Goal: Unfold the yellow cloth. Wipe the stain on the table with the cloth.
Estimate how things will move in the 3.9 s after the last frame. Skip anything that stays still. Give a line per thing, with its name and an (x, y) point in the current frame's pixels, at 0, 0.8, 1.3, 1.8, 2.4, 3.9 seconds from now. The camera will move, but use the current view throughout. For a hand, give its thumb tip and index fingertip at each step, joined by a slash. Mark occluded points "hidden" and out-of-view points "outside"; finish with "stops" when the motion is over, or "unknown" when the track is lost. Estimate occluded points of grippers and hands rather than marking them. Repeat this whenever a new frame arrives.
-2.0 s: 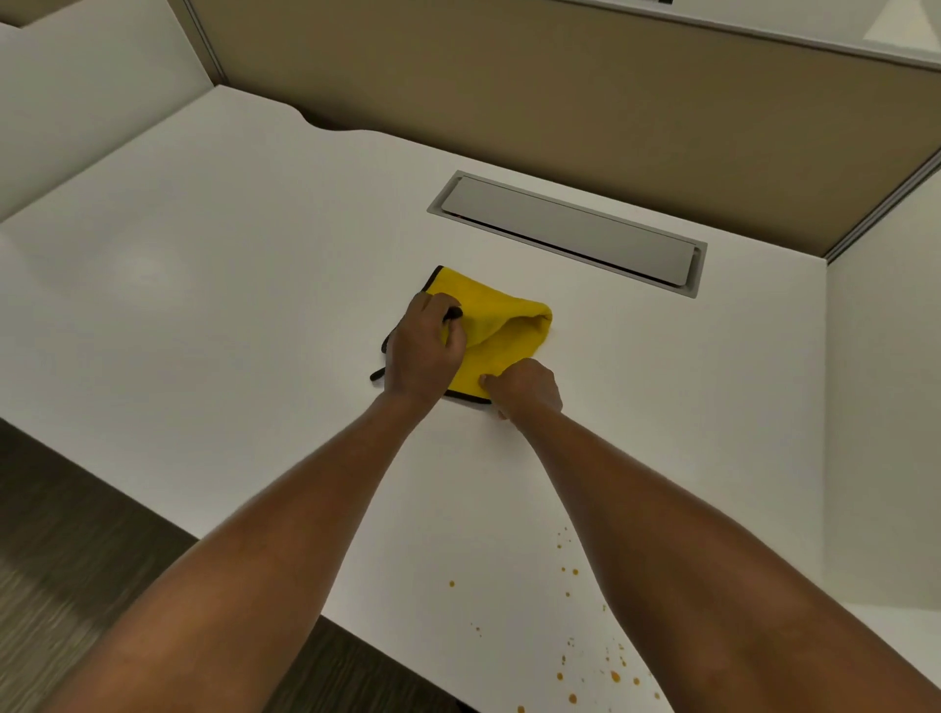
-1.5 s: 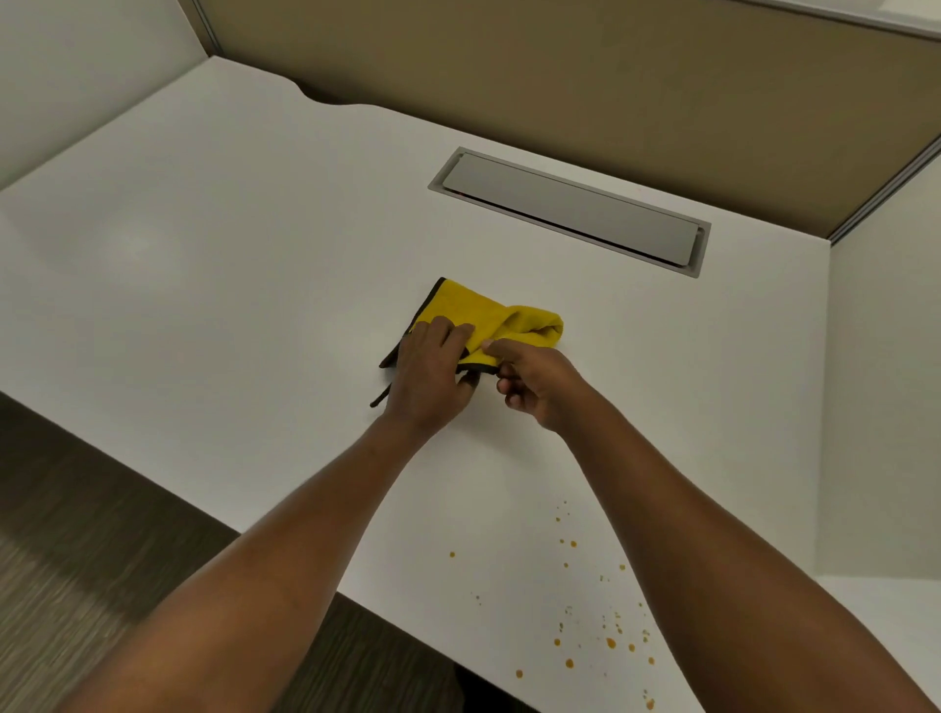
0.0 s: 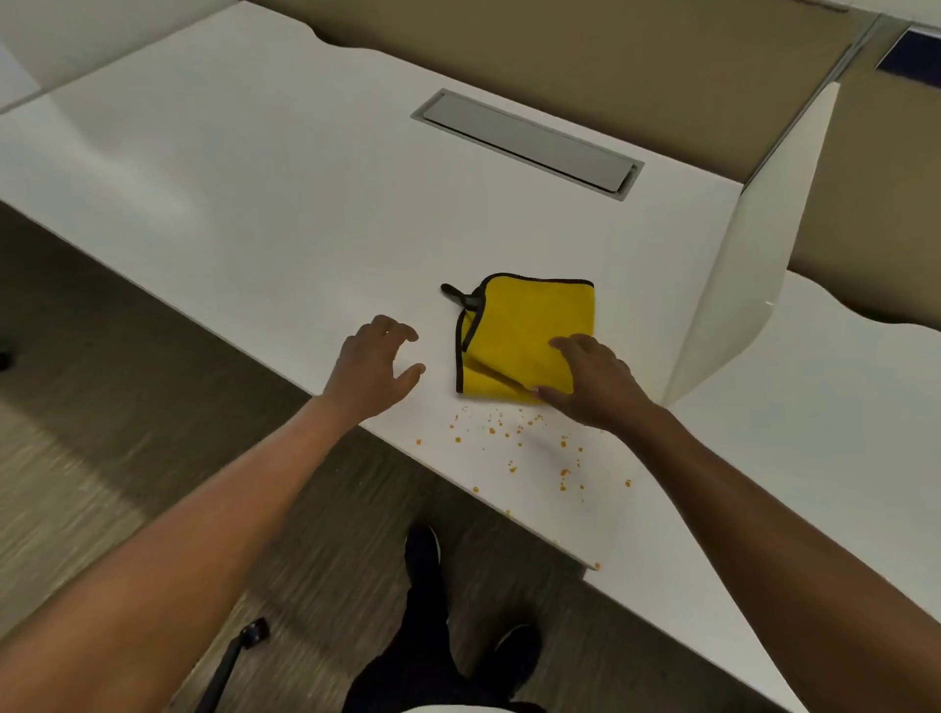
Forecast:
yellow cloth with black trim: (526, 335) (515, 304) (489, 330) (470, 399) (485, 397) (621, 326)
left hand: (415, 367)/(407, 338) (348, 356)/(342, 336) (336, 361)/(340, 334) (336, 361)/(341, 336) (361, 363)/(358, 338) (403, 367)/(397, 349)
right hand: (532, 385)/(555, 335) (478, 304)/(500, 277) (473, 352)/(455, 322) (464, 419)/(443, 378) (472, 412)/(460, 372) (591, 332)/(598, 301)

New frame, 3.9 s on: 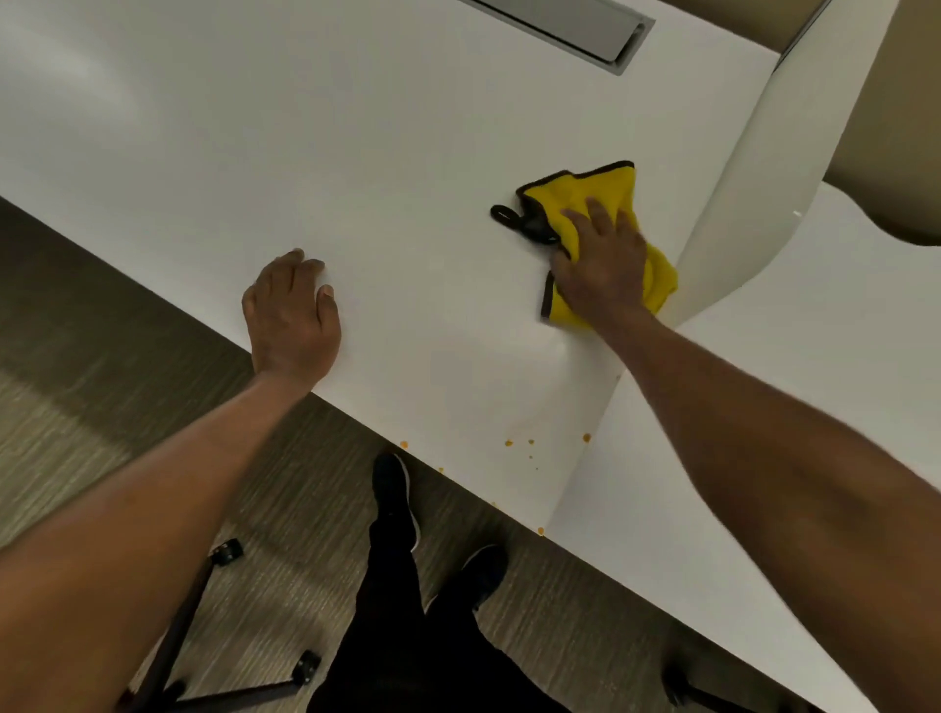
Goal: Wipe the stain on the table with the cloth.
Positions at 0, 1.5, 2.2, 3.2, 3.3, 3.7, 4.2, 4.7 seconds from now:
yellow cloth with black trim: (598, 244) (484, 323) (547, 352) (591, 307) (586, 268) (410, 250) (540, 271) (539, 461)
left hand: (320, 294)/(315, 271) (319, 291)/(314, 271) (319, 293)/(315, 276) (319, 293)/(314, 274) (320, 293)/(315, 273) (314, 290)/(310, 269) (314, 292)/(314, 274) (359, 306)/(342, 281)
right hand: (560, 252)/(574, 211) (426, 338)/(449, 291) (492, 349)/(519, 309) (552, 307)/(565, 268) (537, 259)/(559, 226) (377, 285)/(381, 239) (491, 279)/(506, 236) (497, 477)/(507, 417)

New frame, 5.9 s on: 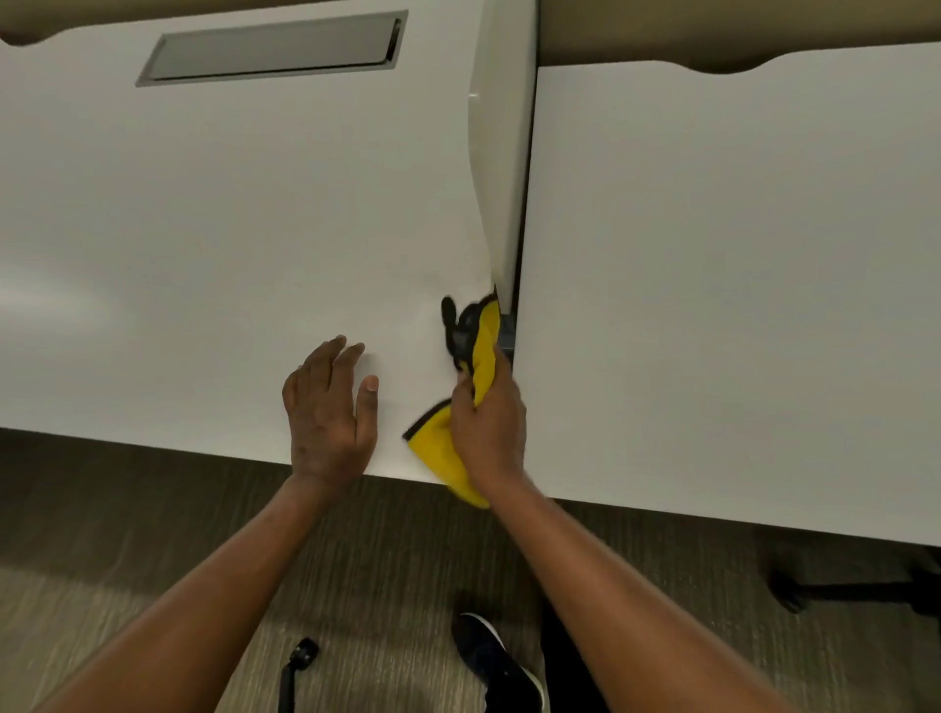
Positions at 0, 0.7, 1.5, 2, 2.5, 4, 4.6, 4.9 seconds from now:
yellow cloth with black trim: (465, 400) (469, 353) (448, 435) (361, 425) (370, 429) (377, 429) (457, 412) (447, 406)
left hand: (365, 381)/(355, 352) (364, 380)/(354, 351) (232, 408)/(227, 387) (192, 419)/(175, 393) (194, 423)/(171, 394) (211, 400)/(178, 383) (256, 415)/(220, 395) (269, 402)/(232, 384)
right hand: (466, 361)/(490, 333) (472, 327)/(495, 311) (464, 489)/(398, 470) (372, 485)/(344, 466) (371, 482)/(337, 469) (390, 484)/(348, 479) (487, 457)/(428, 428) (457, 450)/(432, 397)

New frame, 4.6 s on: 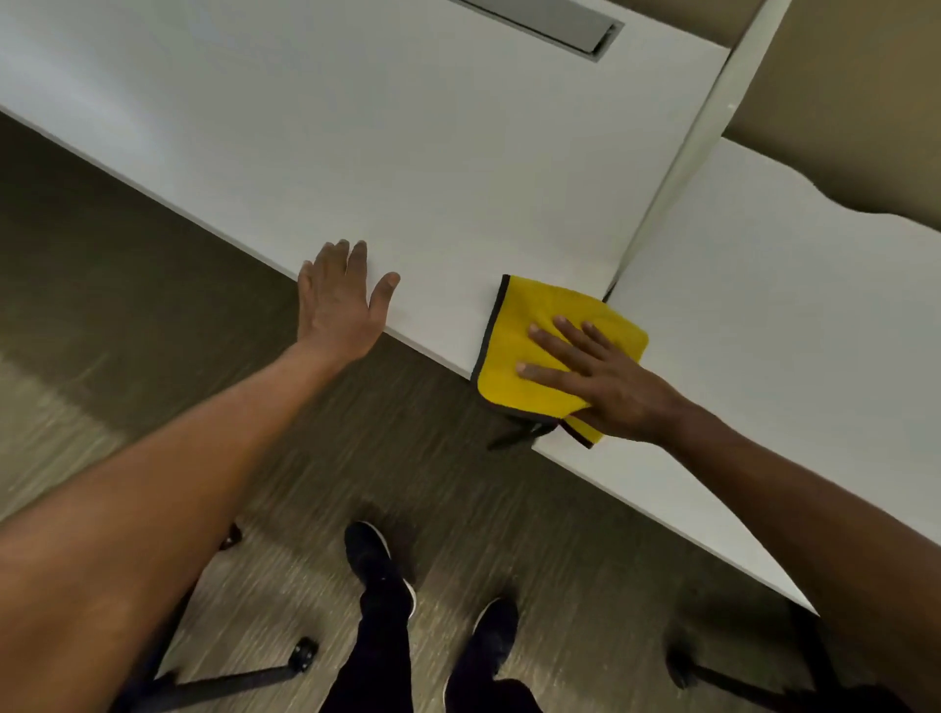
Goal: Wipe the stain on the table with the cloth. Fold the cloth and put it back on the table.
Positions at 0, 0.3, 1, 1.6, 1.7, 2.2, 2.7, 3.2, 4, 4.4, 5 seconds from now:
yellow cloth with black trim: (556, 354) (552, 345) (554, 326) (453, 167) (401, 170) (453, 258) (553, 336) (570, 275) (398, 114) (392, 56) (399, 84)
left hand: (388, 277)/(355, 248) (403, 272)/(370, 244) (388, 236)/(361, 211) (348, 214)/(318, 185) (345, 209)/(312, 177) (338, 216)/(319, 185) (467, 249)/(443, 233) (508, 142)/(504, 225) (363, 16)/(385, 61) (366, 9)/(348, 22) (379, 100)/(390, 84)
right hand: (558, 405)/(528, 355) (540, 385)/(545, 332) (525, 362)/(542, 306) (401, 189)/(407, 152) (359, 202)/(359, 163) (457, 296)/(425, 253) (525, 385)/(504, 344) (588, 220)/(580, 229) (459, 82)/(474, 113) (428, 6)/(461, 30) (393, 143)/(425, 114)

